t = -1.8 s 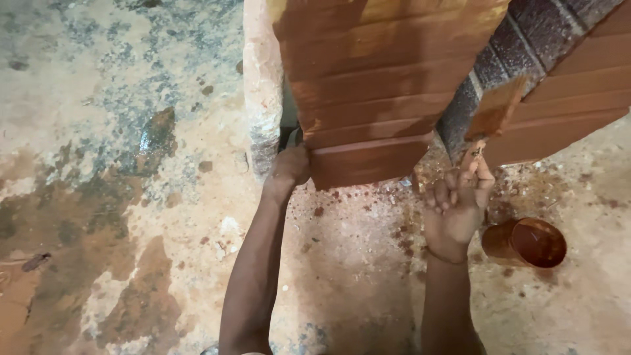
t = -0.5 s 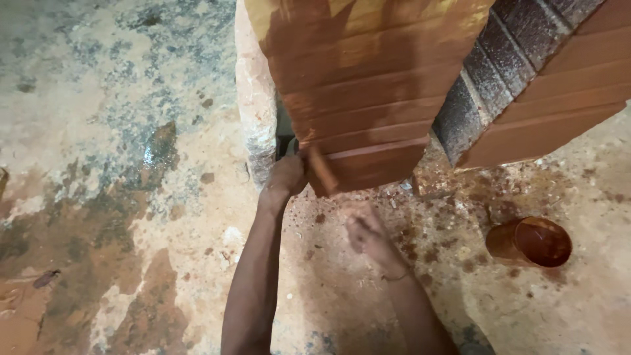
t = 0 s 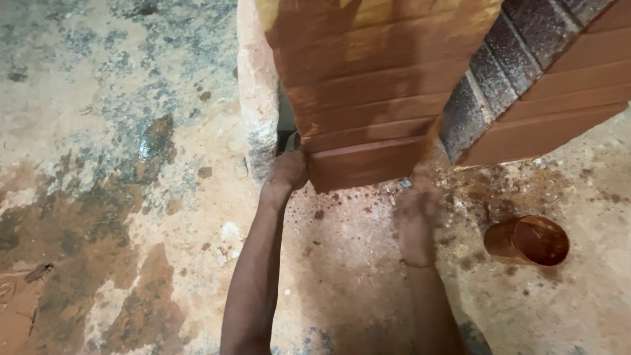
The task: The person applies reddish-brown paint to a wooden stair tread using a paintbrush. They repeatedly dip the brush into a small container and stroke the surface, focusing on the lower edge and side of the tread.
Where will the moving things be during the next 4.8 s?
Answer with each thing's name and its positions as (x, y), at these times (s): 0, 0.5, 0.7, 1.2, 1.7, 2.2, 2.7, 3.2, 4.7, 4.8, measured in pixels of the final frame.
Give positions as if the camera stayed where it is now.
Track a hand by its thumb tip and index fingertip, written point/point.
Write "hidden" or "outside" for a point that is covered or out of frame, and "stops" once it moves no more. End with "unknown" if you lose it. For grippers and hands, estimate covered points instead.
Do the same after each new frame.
wide flat paintbrush: (428, 150) (385, 161) (441, 169) (311, 212) (410, 180) (354, 190) (362, 187) (427, 185) (401, 142) (440, 139)
right hand: (414, 186)/(408, 177) (394, 195)/(387, 187) (424, 199)/(418, 196) (332, 236)/(330, 226) (398, 202)/(395, 205) (359, 215)/(362, 214) (357, 223)/(357, 214) (406, 213)/(415, 204) (407, 186)/(405, 175) (433, 188)/(436, 177)

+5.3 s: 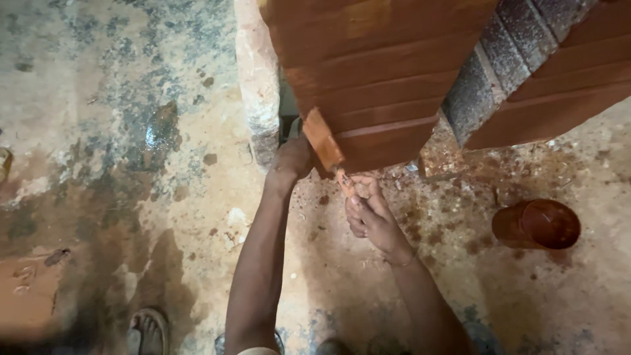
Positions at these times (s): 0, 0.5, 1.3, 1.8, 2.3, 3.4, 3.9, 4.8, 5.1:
wide flat paintbrush: (328, 151) (327, 159) (334, 144) (325, 158) (351, 118) (350, 117) (331, 153) (409, 112) (481, 131)
left hand: (308, 151)/(305, 137) (303, 152)/(302, 128) (308, 147)/(305, 147) stops
right hand: (356, 198)/(353, 184) (349, 193)/(344, 187) (357, 186)/(355, 178) (346, 187)/(346, 178) (365, 171)/(363, 160) (375, 166)/(369, 156) (362, 184)/(359, 178) (413, 164)/(405, 156) (446, 167)/(455, 145)

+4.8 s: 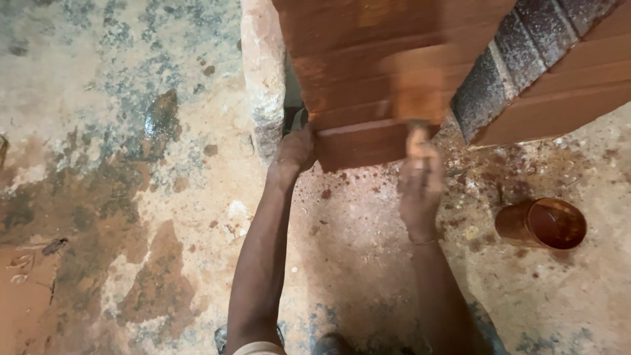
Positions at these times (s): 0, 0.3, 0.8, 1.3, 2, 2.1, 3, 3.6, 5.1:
wide flat paintbrush: (418, 105) (493, 125) (399, 133) (352, 157) (369, 150) (328, 166) (350, 153) (396, 145) (408, 149)
right hand: (421, 159)/(412, 150) (456, 163)/(465, 140) (401, 178)/(401, 159) (364, 195)/(362, 174) (372, 189)/(370, 174) (355, 199)/(347, 182) (370, 192)/(366, 177) (383, 190)/(392, 174) (386, 185)/(397, 172)

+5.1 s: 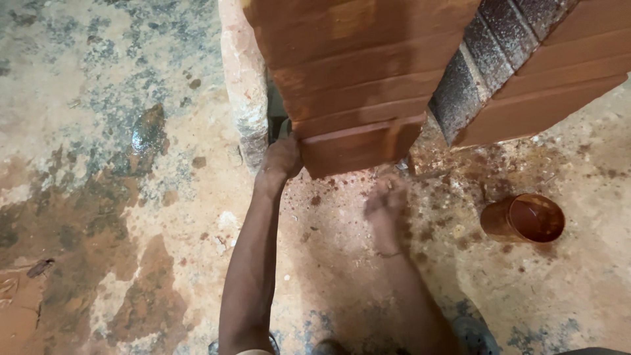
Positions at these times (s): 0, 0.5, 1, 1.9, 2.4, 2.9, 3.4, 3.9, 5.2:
wide flat paintbrush: (390, 151) (385, 158) (361, 163) (344, 168) (429, 159) (314, 188) (396, 165) (401, 164) (329, 166)
left hand: (298, 146)/(295, 141) (297, 145)/(296, 138) (295, 138)/(282, 144) (297, 146)/(295, 141) (296, 143)/(295, 136) (295, 145)/(294, 138) (297, 147)/(294, 141) stops
right hand: (371, 187)/(382, 174) (372, 194)/(379, 187) (355, 202)/(363, 186) (342, 207)/(340, 209) (405, 188)/(412, 185) (338, 213)/(340, 216) (383, 193)/(382, 195) (390, 194)/(389, 194) (343, 206)/(345, 187)

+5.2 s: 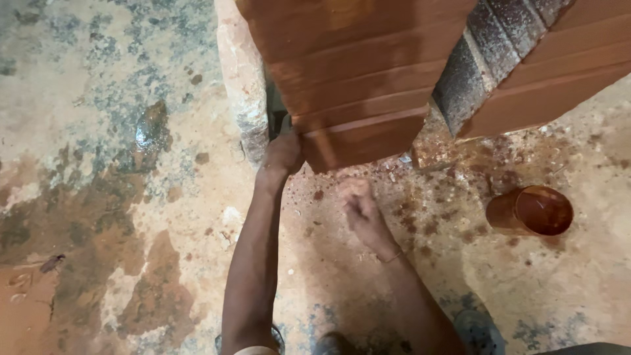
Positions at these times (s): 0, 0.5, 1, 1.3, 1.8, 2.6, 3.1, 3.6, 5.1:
wide flat paintbrush: (330, 160) (447, 130) (370, 134) (450, 131) (351, 143) (373, 133) (349, 146) (443, 136) (393, 125)
right hand: (344, 200)/(347, 181) (446, 169)/(436, 167) (384, 179)/(382, 166) (427, 169)/(438, 163) (366, 187)/(361, 172) (382, 180)/(381, 168) (359, 192)/(357, 175) (426, 172)/(425, 163) (390, 174)/(389, 165)

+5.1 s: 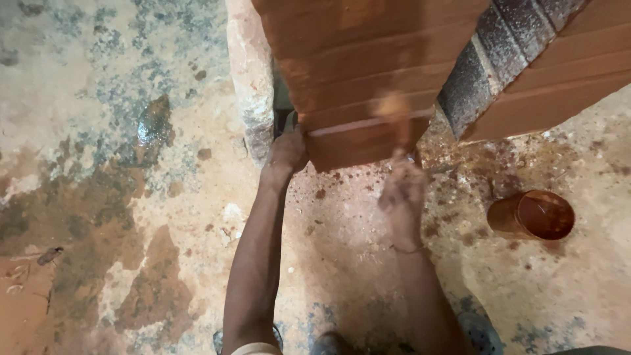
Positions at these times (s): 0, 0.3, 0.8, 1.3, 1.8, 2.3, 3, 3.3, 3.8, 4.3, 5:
wide flat paintbrush: (399, 125) (429, 129) (395, 128) (361, 143) (444, 135) (331, 151) (338, 152) (414, 126) (340, 138) (464, 117) (459, 131)
right hand: (395, 174)/(394, 165) (410, 166)/(412, 160) (391, 177)/(393, 167) (369, 188)/(369, 175) (422, 171)/(426, 169) (354, 197)/(354, 182) (351, 195)/(350, 183) (407, 170)/(406, 163) (356, 189)/(354, 174) (443, 160)/(447, 146) (444, 171)/(436, 167)

